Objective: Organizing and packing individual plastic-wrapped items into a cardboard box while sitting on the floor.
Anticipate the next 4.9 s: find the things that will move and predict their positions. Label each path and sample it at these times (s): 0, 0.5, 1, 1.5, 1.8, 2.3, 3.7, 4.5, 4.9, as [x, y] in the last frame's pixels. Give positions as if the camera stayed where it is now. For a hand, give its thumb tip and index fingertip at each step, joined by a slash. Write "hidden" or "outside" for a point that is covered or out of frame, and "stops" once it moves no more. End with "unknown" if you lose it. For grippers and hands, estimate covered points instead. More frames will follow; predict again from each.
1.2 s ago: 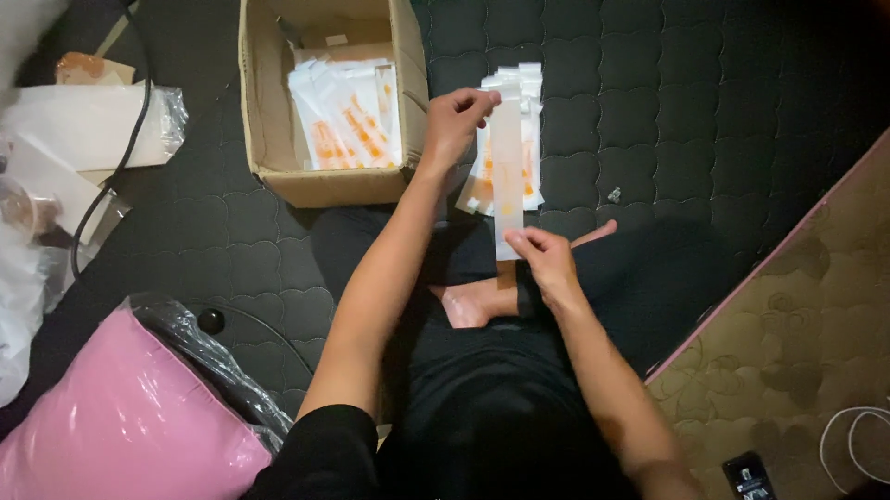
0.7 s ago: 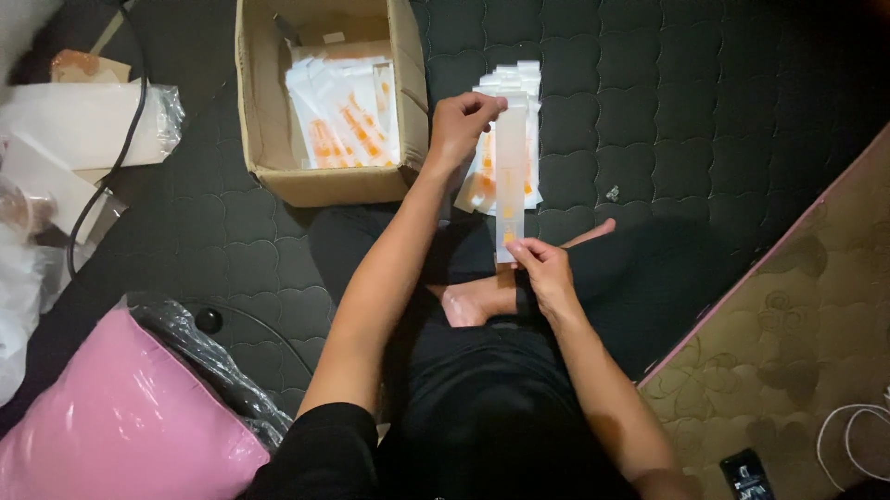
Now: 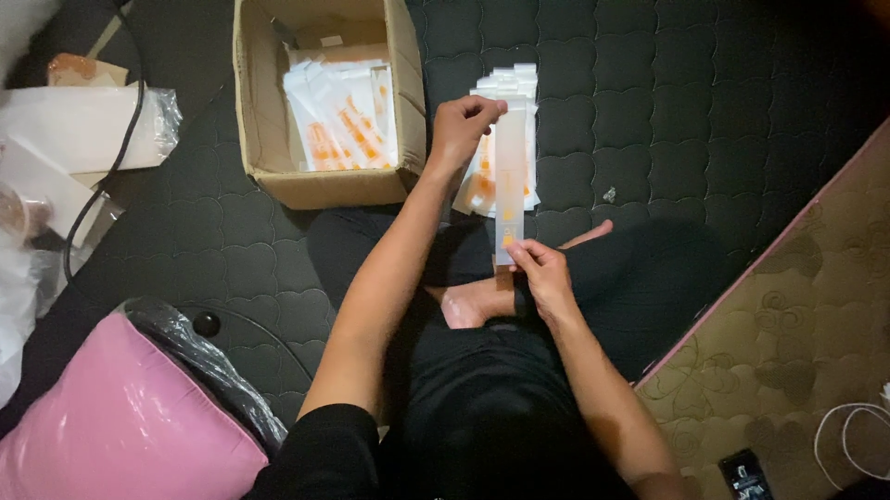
long translucent plastic sleeve with orange print: [510, 182] [516, 213] [533, 195] [521, 196] [517, 185] [511, 183] [554, 178] [514, 204] [506, 189]
left hand: [503, 105]/[502, 111] [504, 162]/[499, 170] [508, 189]/[508, 182] [530, 128]/[529, 126] [515, 105]/[517, 108] [509, 103]/[513, 105] [463, 191]/[467, 193] [525, 143]/[526, 141] [508, 106]/[512, 107]
right hand: [509, 247]/[505, 249] [516, 250]/[514, 249] [569, 164]/[531, 166] [545, 177]/[516, 179] [537, 214]/[510, 217] [532, 247]/[507, 250] [609, 175]/[649, 159] [523, 158]/[525, 159] [507, 193]/[501, 190]

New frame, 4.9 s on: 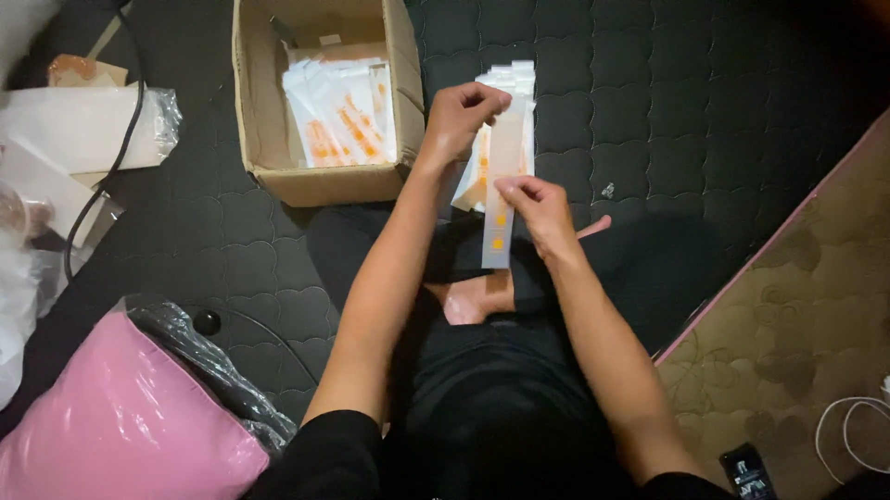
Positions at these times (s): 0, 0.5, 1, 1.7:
left hand: [503, 102]/[507, 103] [506, 91]/[512, 89] [514, 92]/[517, 93] [524, 120]/[526, 119]
right hand: [504, 189]/[498, 186] [506, 245]/[501, 242] [509, 246]/[504, 241] [519, 209]/[516, 206]

